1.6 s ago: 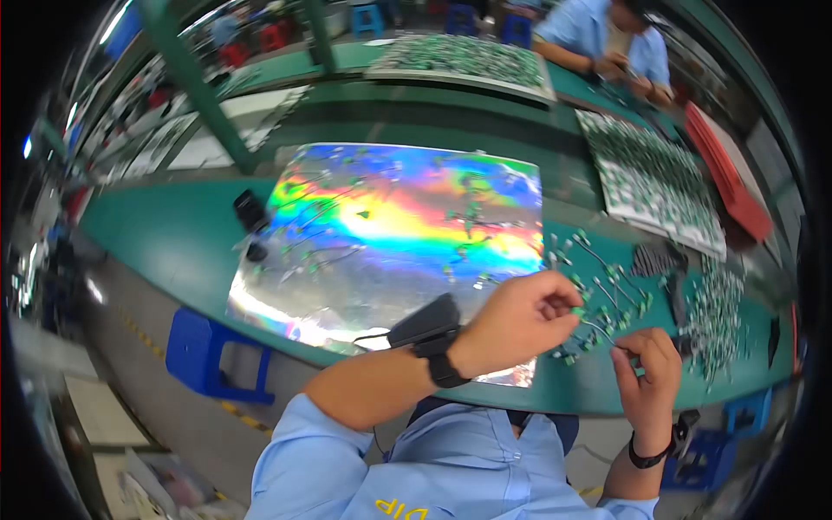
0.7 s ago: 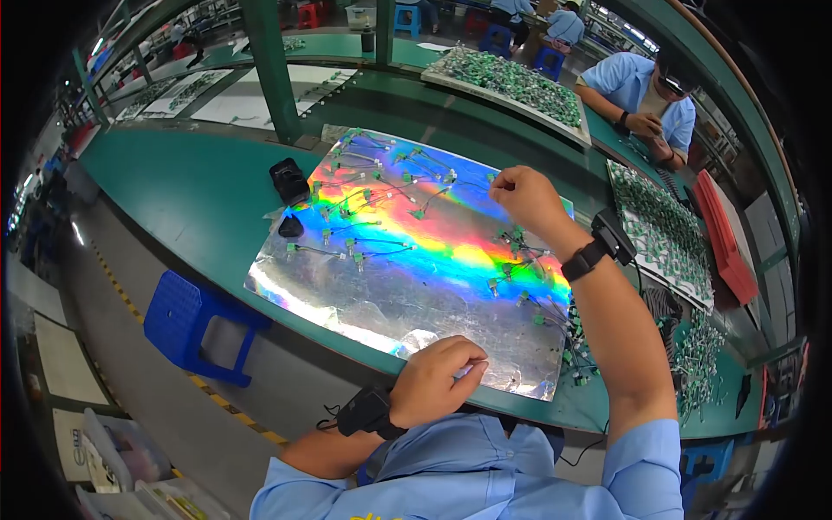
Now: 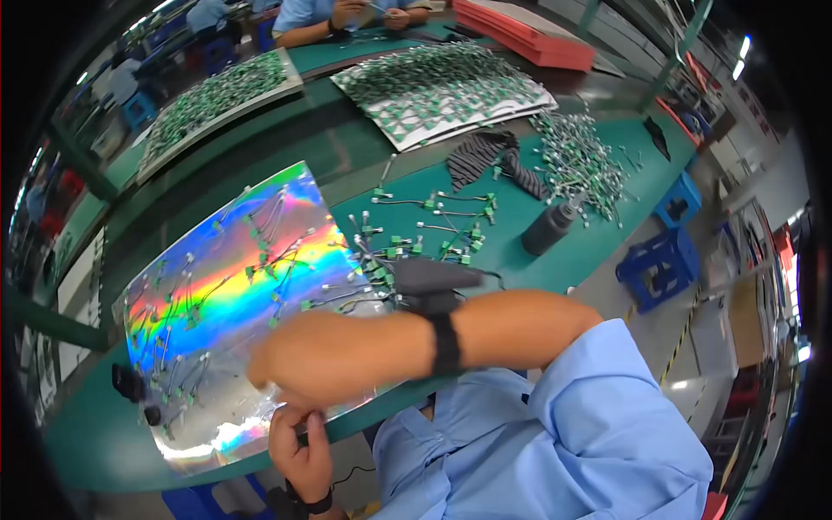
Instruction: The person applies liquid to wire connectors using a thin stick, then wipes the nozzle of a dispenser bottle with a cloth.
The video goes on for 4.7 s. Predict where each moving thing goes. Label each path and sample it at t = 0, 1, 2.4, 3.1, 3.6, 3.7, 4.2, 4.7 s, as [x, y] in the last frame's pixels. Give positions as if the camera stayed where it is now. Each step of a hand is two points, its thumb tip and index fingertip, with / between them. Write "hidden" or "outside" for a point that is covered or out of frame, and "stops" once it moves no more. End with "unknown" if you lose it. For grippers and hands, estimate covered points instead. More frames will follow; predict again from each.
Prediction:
green wire connector with white plug: hidden hidden [391, 239] [409, 256] [410, 250] [408, 252] [390, 266] [363, 253]
dark dispenser bottle: [549, 227] [569, 194] [555, 201] stops
left hand: [314, 415]/[312, 411] [403, 318]/[403, 312] [377, 291]/[362, 265] [391, 308]/[378, 279] [380, 293]/[401, 289] [376, 293]/[396, 288] [346, 276]/[346, 264] [321, 282]/[313, 262]
right hand: [286, 394]/[282, 383] [547, 219]/[561, 202] [390, 286]/[387, 270] [403, 274]/[391, 264] [403, 267]/[396, 262] [401, 271]/[396, 262] [421, 269]/[421, 262] [405, 259]/[412, 253]

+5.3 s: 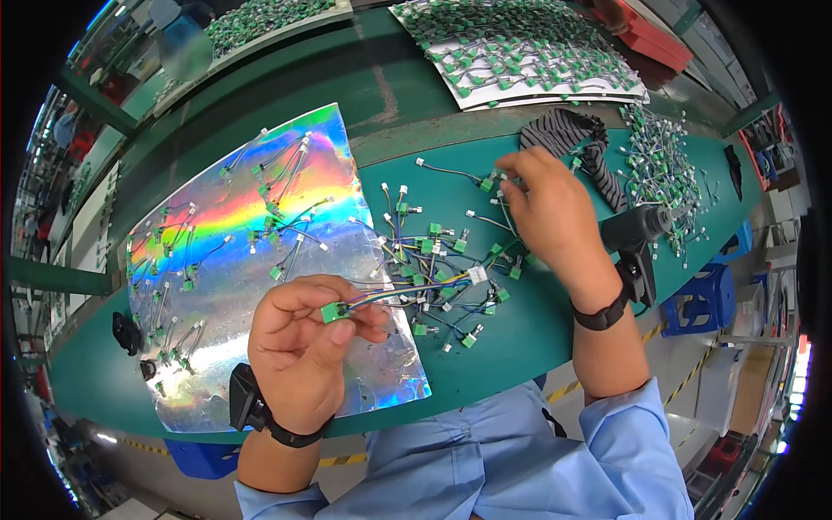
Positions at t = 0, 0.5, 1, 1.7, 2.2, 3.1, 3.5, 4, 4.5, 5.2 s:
green wire connector with white plug: [403, 292] [476, 349] [475, 357] [422, 380] [397, 383] [443, 373] [442, 373] [461, 362] [424, 317] [427, 322]
left hand: [341, 329]/[326, 291] [424, 370]/[427, 346] [422, 372]/[425, 345] [382, 385]/[362, 350] [321, 379]/[320, 332] [380, 371]/[379, 335] [386, 371]/[388, 337] [402, 376]/[403, 346] [391, 343]/[386, 316] [400, 341]/[395, 317]
right hand: [510, 186]/[509, 171] [482, 221]/[473, 208] [527, 231]/[533, 226] [498, 277]/[473, 255] [429, 337]/[384, 308] [420, 354]/[413, 338] [414, 359]/[409, 340] [441, 359]/[438, 347] [468, 323]/[463, 306] [467, 328]/[462, 317]

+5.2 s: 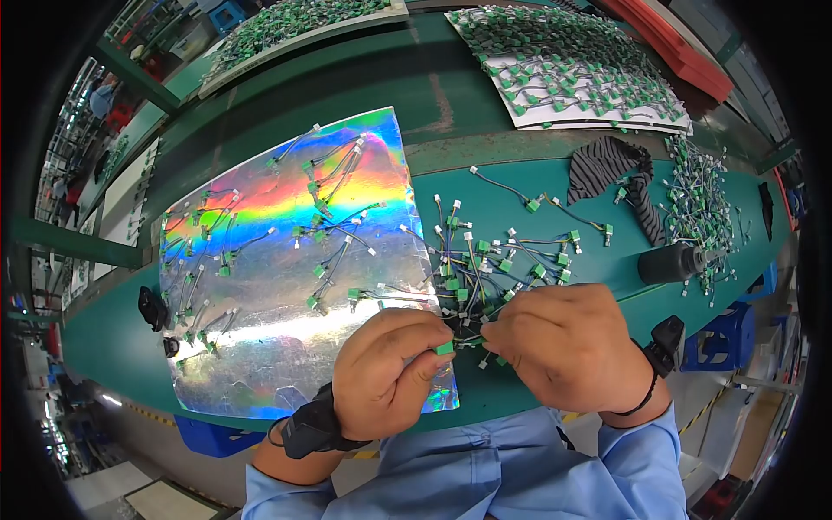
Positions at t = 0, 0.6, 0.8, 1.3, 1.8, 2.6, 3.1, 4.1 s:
right hand: [509, 350]/[508, 340] [498, 350]/[502, 341] [490, 351]/[493, 342] [480, 364]/[482, 354] [491, 349]/[494, 340] [491, 353]/[480, 341] [500, 293]/[495, 275] [475, 353]/[471, 336]

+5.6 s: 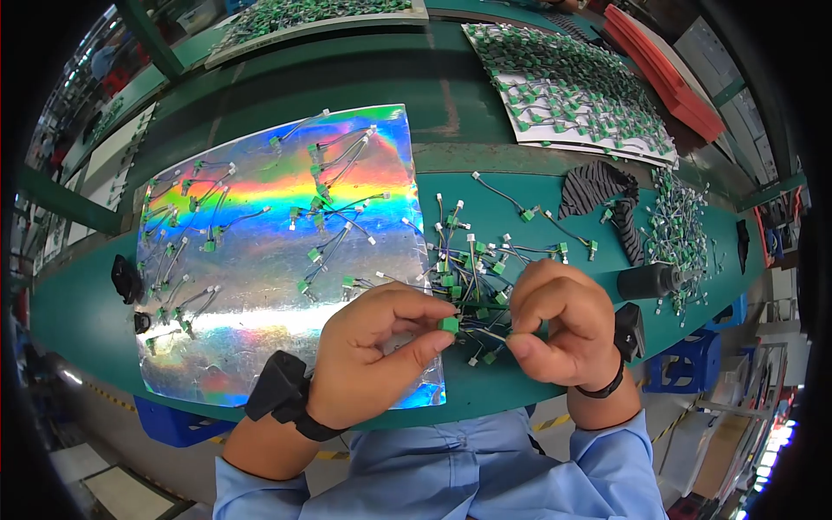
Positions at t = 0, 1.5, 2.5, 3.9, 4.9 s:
green wire connector with white plug: [486, 333] [478, 287] [473, 286] [487, 286] [460, 333]
left hand: [444, 343]/[448, 316] [449, 350]/[469, 348] [442, 347]/[461, 332] [444, 341]/[447, 316] [403, 315]/[422, 285]
right hand: [503, 346]/[520, 329] [475, 348]/[481, 336] [471, 343]/[473, 334] [471, 328]/[488, 323] [542, 239]/[544, 231]

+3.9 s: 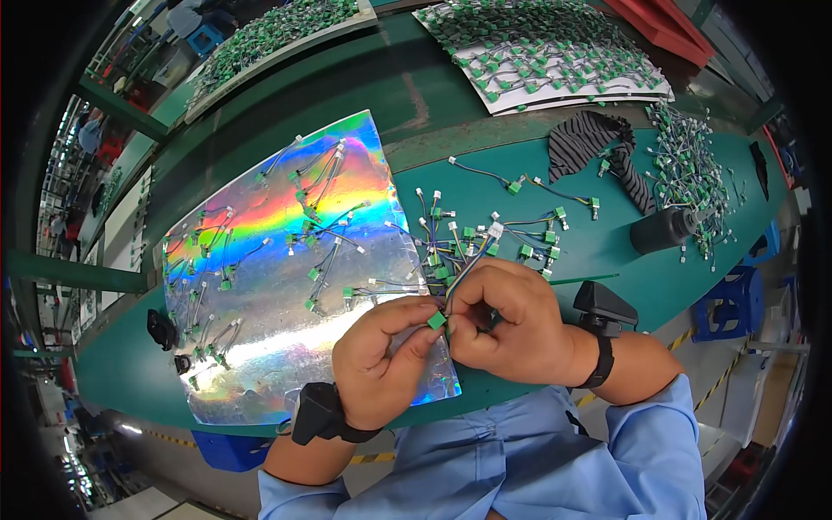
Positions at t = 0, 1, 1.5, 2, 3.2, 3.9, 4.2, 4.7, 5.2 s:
green wire connector with white plug: [463, 274] [435, 328] [465, 374] [450, 388] [464, 405] [457, 412] [458, 408] [452, 413] [449, 416]
thin green stick: hidden [510, 288] [517, 309] [528, 346] [579, 323] [582, 342] [589, 338] [578, 341] [578, 348]
left hand: [433, 336]/[428, 311] [373, 320]/[390, 288] [400, 343]/[434, 324] [397, 347]/[431, 341] [421, 371]/[442, 356] [418, 373]/[442, 360] [422, 372]/[446, 359] [415, 372]/[439, 359] [418, 374]/[440, 364]
right hand: [453, 320]/[466, 312] [522, 211]/[522, 202] [483, 292]/[482, 283] [525, 310]/[494, 290] [486, 370]/[482, 360] [484, 385]/[481, 372] [485, 381]/[482, 367] [481, 385]/[478, 372] [481, 391]/[476, 381]

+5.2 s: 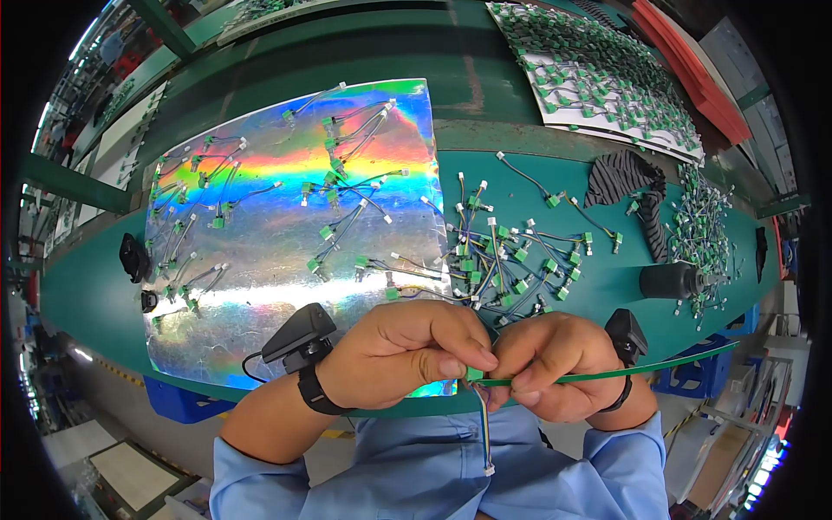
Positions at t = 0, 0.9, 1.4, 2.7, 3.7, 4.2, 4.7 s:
green wire connector with white plug: [485, 424] [486, 409] [490, 407] [488, 376] [490, 375] [500, 319] [495, 260]
thin green stick: [616, 373] [613, 350] [622, 342] [630, 350] [626, 374] [638, 345] [563, 265]
left hand: [457, 373]/[484, 366] [460, 364]/[482, 354] [463, 366]/[486, 349] [466, 345]/[482, 328] [467, 338]/[478, 313] [456, 320]/[460, 295] [440, 318]/[433, 292]
right hand: [516, 400]/[522, 390] [515, 389]/[517, 372] [527, 374]/[536, 362] [519, 359]/[524, 350] [512, 355]/[523, 351] [532, 317]/[543, 307] [555, 281]/[562, 281]

